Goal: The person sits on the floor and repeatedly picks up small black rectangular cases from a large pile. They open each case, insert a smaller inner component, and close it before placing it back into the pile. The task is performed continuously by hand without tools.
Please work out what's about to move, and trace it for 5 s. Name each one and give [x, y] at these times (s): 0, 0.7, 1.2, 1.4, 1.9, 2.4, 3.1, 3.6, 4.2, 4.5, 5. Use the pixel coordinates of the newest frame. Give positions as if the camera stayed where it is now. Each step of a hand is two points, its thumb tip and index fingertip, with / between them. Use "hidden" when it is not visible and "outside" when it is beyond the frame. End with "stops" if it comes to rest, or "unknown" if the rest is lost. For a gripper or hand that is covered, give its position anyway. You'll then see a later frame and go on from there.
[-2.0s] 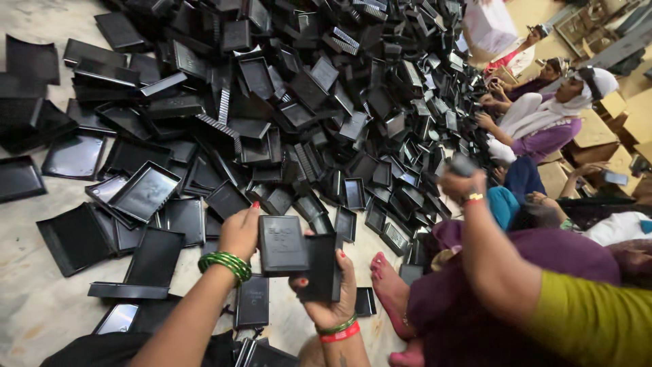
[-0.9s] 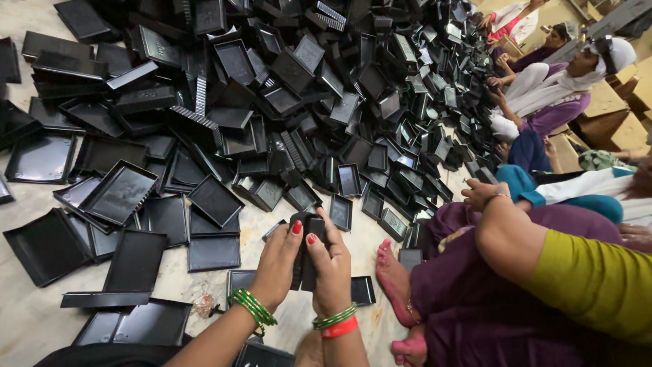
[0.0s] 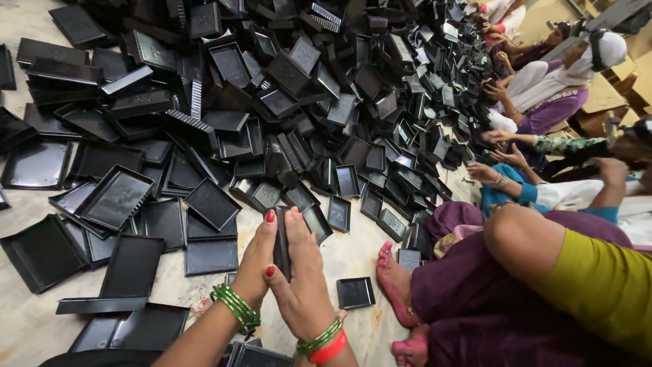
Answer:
black embossed case half: [280, 243] [309, 279] [327, 263] [308, 283] [283, 325] stops
black plastic case half: [285, 243] [318, 276] [339, 257] [316, 278] hidden hidden hidden hidden hidden hidden hidden
black plastic case half: [210, 256] [210, 256] [210, 256] [210, 256] [221, 250] [251, 229] [264, 226] [270, 215] [297, 241] stops
black plastic case tray: [356, 293] [356, 293] [356, 293] [356, 293] [356, 293] [356, 293] [320, 263] [284, 230] [308, 237] stops
glossy black case tray: [271, 243] [271, 243] [271, 243] [271, 243] [272, 238] [284, 266] [281, 271] stops
left hand: [265, 216]/[292, 217] [282, 222]/[278, 212] [335, 260]/[314, 265] [320, 270]/[295, 274] [225, 248]/[224, 245] [252, 220]/[246, 222] [258, 203]/[270, 212] [285, 214]/[273, 203] [293, 224]/[307, 231] [296, 225]/[303, 225] [293, 227]/[303, 232]
right hand: [268, 265]/[294, 216] [339, 255]/[322, 262] [356, 257]/[340, 262] [332, 261]/[321, 267] [268, 243]/[293, 212] [286, 264]/[311, 240] [336, 255]/[344, 255] [289, 241]/[294, 217] [317, 244]/[326, 212] [308, 246]/[324, 213] [304, 247]/[322, 214]

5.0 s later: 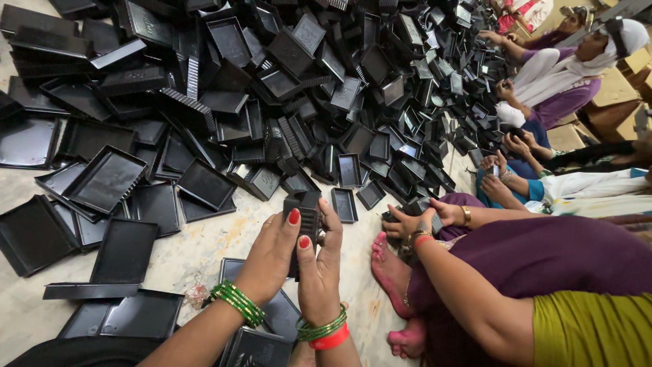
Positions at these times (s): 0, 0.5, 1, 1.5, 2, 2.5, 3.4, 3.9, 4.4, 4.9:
black plastic case half: [295, 229] [298, 236] [295, 235] [301, 238] [287, 253] [282, 324] stops
black rectangular case half: [124, 252] [124, 252] [124, 252] [124, 252] [124, 252] [93, 253] [301, 250] [273, 209] [271, 216] [269, 219]
black ribbed case half: [264, 182] [264, 182] [264, 182] [264, 182] [264, 182] [264, 182] [283, 184] [325, 217] [306, 217] [289, 229]
left hand: [292, 216]/[303, 221] [306, 223]/[305, 219] [281, 222]/[297, 221] [291, 222]/[302, 219] [300, 219]/[276, 233] [165, 250]/[90, 223] [319, 250]/[300, 228] [299, 204]/[298, 207] [292, 199]/[296, 201] [282, 198]/[287, 186]
right hand: [303, 237]/[323, 203] [313, 238]/[331, 202] [305, 243]/[323, 207] [311, 244]/[322, 210] [309, 257]/[317, 233] [278, 252]/[290, 238] [495, 202]/[498, 200] [543, 178]/[522, 179] [349, 198]/[356, 173] [278, 242]/[298, 202]

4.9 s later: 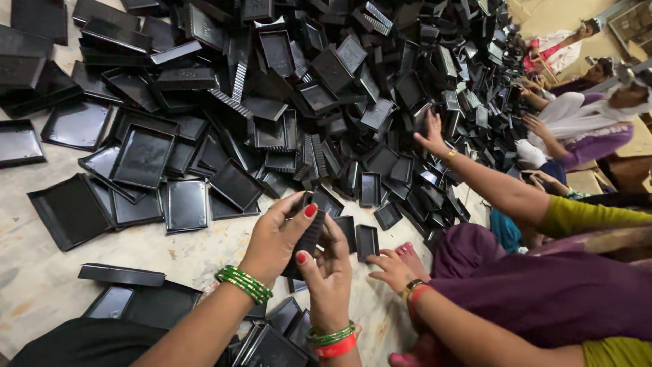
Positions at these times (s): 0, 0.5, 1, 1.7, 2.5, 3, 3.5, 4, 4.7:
black rectangular case half: [301, 229] [304, 227] [293, 222] [292, 232] [327, 365] [336, 341] [336, 341] [336, 341] hidden
black ribbed case half: [310, 240] [310, 226] [297, 220] [294, 228] hidden hidden hidden hidden hidden
black plastic case lid: [122, 275] [122, 275] [122, 275] [122, 275] [114, 246] [119, 260] [243, 215] [271, 231] [290, 243]
glossy black case half: [326, 201] [326, 201] [326, 201] [326, 201] [326, 201] [330, 206] [317, 212] [286, 225] [329, 249]
left hand: [310, 209]/[314, 198] [308, 212]/[304, 201] [293, 214]/[283, 193] [264, 204]/[291, 197] [175, 223]/[170, 217] [180, 243]/[166, 233] [242, 198]/[242, 195] [251, 184]/[288, 208] [272, 216]/[292, 222]
right hand: [301, 253]/[324, 215] [312, 245]/[314, 214] [308, 244]/[300, 216] [302, 247]/[302, 215] [333, 329]/[335, 310] [320, 218]/[335, 206] [336, 214]/[328, 211] [280, 230]/[301, 204] [285, 260]/[321, 223]

